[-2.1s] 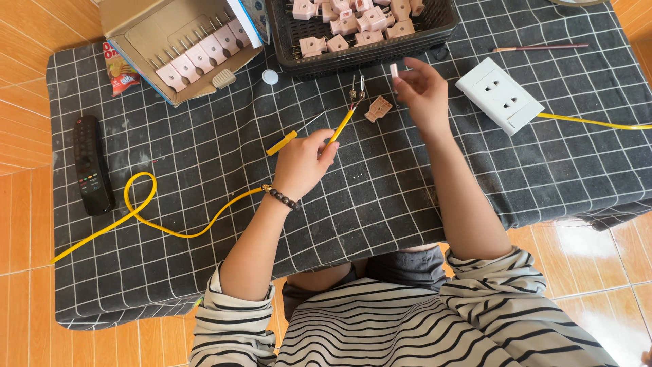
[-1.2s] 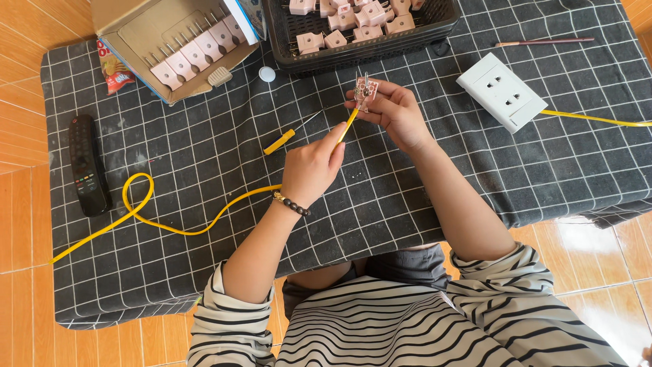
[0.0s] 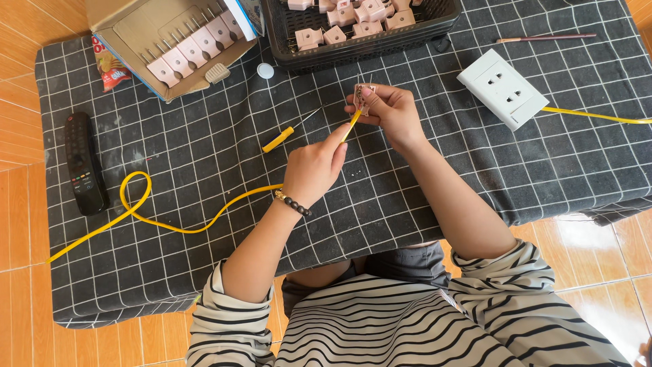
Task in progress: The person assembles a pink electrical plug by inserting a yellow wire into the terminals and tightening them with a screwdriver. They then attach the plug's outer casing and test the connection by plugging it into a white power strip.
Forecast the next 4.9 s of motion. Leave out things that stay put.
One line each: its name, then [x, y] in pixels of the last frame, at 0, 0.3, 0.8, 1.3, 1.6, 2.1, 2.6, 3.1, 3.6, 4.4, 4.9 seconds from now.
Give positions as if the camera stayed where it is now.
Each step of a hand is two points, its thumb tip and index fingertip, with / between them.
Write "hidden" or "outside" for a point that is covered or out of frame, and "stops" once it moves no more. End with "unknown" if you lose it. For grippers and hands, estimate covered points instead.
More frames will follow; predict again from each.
pink plug body: [363, 98] [363, 97] [354, 105] [334, 137] [334, 145] [334, 156] [336, 152] [338, 125] [342, 113] [327, 131] [326, 134]
yellow plug wire: [209, 225] [210, 226] [205, 232] [202, 241] [202, 242] [201, 242] [201, 242] [200, 238] [203, 235] [197, 246] [197, 246]
left hand: [342, 147]/[349, 125] [344, 148]/[352, 123] [329, 130]/[332, 120] [324, 124]/[330, 107] [322, 126]/[333, 127] [324, 135]/[333, 141] [328, 132]/[336, 131] [341, 140]/[339, 109] [340, 121]/[341, 93] [388, 94]/[387, 105] [392, 93]/[391, 105]
right hand: [363, 88]/[353, 86] [366, 86]/[353, 83] [356, 95]/[343, 92] [334, 125]/[321, 135] [332, 135]/[322, 145] [333, 155]/[323, 159] [329, 153]/[325, 156] [331, 122]/[325, 123] [328, 110]/[324, 113] [386, 146]/[383, 136] [394, 194]/[391, 178]

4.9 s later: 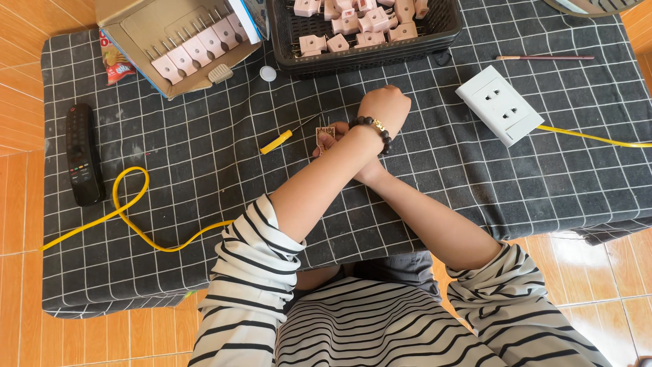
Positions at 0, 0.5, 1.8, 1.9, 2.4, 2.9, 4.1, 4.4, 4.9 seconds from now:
pink plug body: [326, 137] [325, 139] [335, 125] [335, 126] [336, 125] [339, 122] [337, 128] stops
pink plug cover half: hidden hidden [320, 122] [320, 123] [320, 123] [318, 115] [334, 125] stops
left hand: [394, 100]/[392, 112] [395, 94]/[394, 108] [307, 124]/[311, 100] [312, 134]/[317, 100] [319, 137]/[321, 108] [317, 133]/[316, 109] [332, 141]/[339, 122] [327, 140]/[335, 122] [328, 146]/[336, 125]
right hand: [390, 199]/[388, 184] [336, 137]/[335, 115] [328, 117]/[323, 127] [327, 117]/[322, 126] [325, 118]/[323, 127] [332, 118]/[326, 123] [332, 126]/[324, 115] [324, 140]/[321, 119] [323, 137]/[322, 115]

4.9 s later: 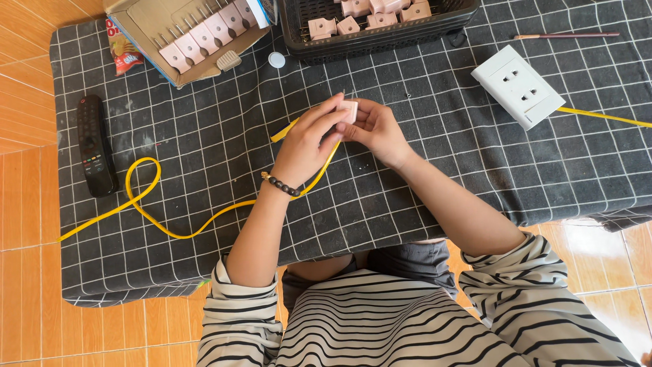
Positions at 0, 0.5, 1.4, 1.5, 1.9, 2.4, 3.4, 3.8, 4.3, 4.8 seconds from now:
pink plug body: [347, 113] [345, 119] [335, 138] [337, 138] [341, 141] [342, 141] [340, 138] stops
pink plug cover half: [346, 111] [345, 118] [335, 138] [337, 138] [341, 141] [342, 141] [340, 138] stops
small metal screw: [407, 96] [407, 96] [410, 96] [408, 96] [399, 90] [347, 124] hidden hidden hidden hidden
left hand: [340, 134]/[349, 111] [337, 118]/[335, 107] [341, 115]/[334, 140] [342, 115]/[335, 139] [345, 119]/[338, 143] [345, 120]/[339, 145] [341, 113]/[335, 142] [338, 109]/[334, 137] [336, 110]/[329, 132] [338, 114]/[328, 134]
right hand: [335, 125]/[334, 102] [335, 132]/[346, 79] [405, 89]/[404, 84] [404, 92]/[404, 86] [399, 90]/[402, 89] [344, 125]/[340, 129] [337, 127]/[331, 131] [338, 128]/[330, 129] [343, 132]/[330, 127] [331, 138]/[329, 132]

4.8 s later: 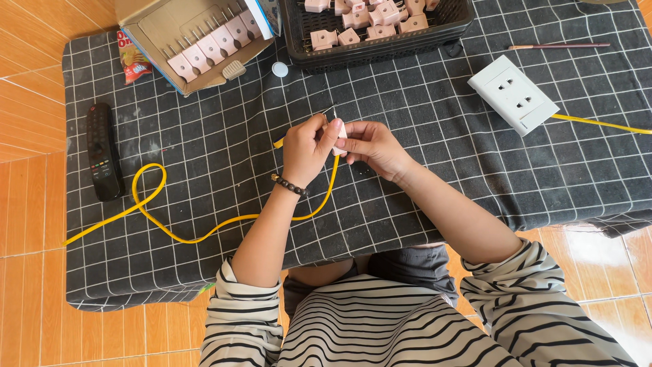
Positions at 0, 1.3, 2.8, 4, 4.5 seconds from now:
pink plug body: [339, 139] [377, 89] [374, 88] [370, 93] [371, 93]
pink plug cover half: [339, 139] [377, 89] [374, 88] [366, 94] [368, 94]
yellow plug wire: [211, 232] [210, 216] [214, 213] stops
yellow-handled screwdriver: [279, 143] [293, 126] [300, 109] [304, 105] [301, 111]
left hand: [339, 119]/[329, 138] [298, 146]/[297, 124] [330, 134]/[328, 126] [322, 127]/[326, 120] [321, 128]/[326, 113]
right hand: [332, 142]/[330, 137] [370, 93]/[371, 92] [362, 97]/[372, 90] [363, 103]/[375, 98] [363, 102]/[376, 96]

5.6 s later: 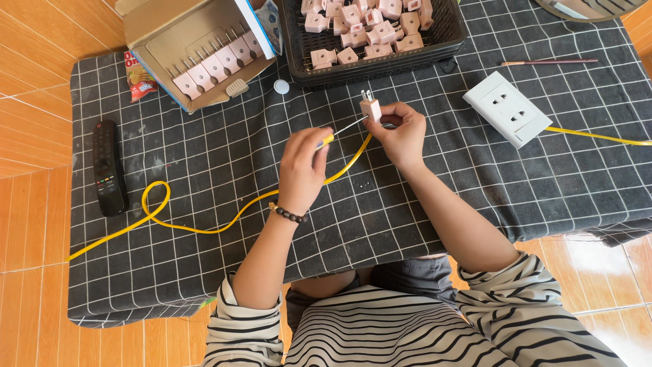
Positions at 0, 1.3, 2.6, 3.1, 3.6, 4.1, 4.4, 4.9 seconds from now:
pink plug body: [371, 109] [371, 108] [371, 109] [377, 105] [376, 106] [374, 107] [379, 104] [362, 139]
pink plug cover half: [368, 110] [368, 109] [369, 110] [374, 105] [374, 107] [372, 107] [376, 104] [361, 139]
yellow plug wire: [223, 228] [226, 229] [228, 228] [231, 224] [231, 225] [230, 233] [230, 230] [216, 242]
yellow-handled screwdriver: [327, 140] [328, 140] [332, 139] [332, 142] [334, 139] [299, 143] [289, 146] [289, 146]
left hand: [324, 143]/[330, 124] [323, 142]/[320, 121] [323, 140]/[328, 123] [319, 132]/[334, 144] [331, 144]/[334, 130] [302, 145]/[299, 136] [383, 183]/[387, 184] [359, 157]/[348, 127]
right hand: [363, 117]/[375, 111] [363, 119]/[375, 110] [363, 118]/[375, 108] [371, 115]/[382, 106] [371, 118]/[382, 108] [376, 105]/[372, 89] [381, 98]/[378, 75] [364, 121]/[360, 133]

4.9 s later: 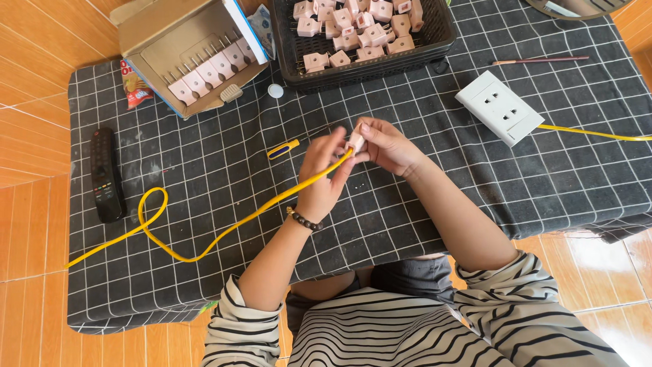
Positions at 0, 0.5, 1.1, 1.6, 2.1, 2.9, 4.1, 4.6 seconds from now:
pink plug body: [357, 141] [358, 144] [337, 133] [336, 139] [332, 140] [340, 133] stops
pink plug cover half: [356, 141] [358, 144] [337, 133] [336, 139] [332, 140] [340, 133] stops
yellow plug wire: [213, 245] [214, 249] [206, 253] [193, 242] [203, 235] [215, 230] stops
white power strip: [499, 108] [499, 108] [475, 104] [354, 148] [354, 145] [357, 134] stops
left hand: [353, 158]/[341, 128] [358, 158]/[356, 141] [334, 142]/[331, 124] [338, 141]/[337, 120] [339, 143]/[341, 125] [343, 163]/[325, 116] [349, 160]/[329, 113] [348, 160]/[328, 114]
right hand: [358, 122]/[354, 135] [413, 124]/[435, 98] [460, 127]/[484, 78] [344, 175]/[334, 127] [338, 176]/[337, 127] [319, 237]/[310, 216] [294, 353]/[286, 351] [367, 154]/[379, 100]

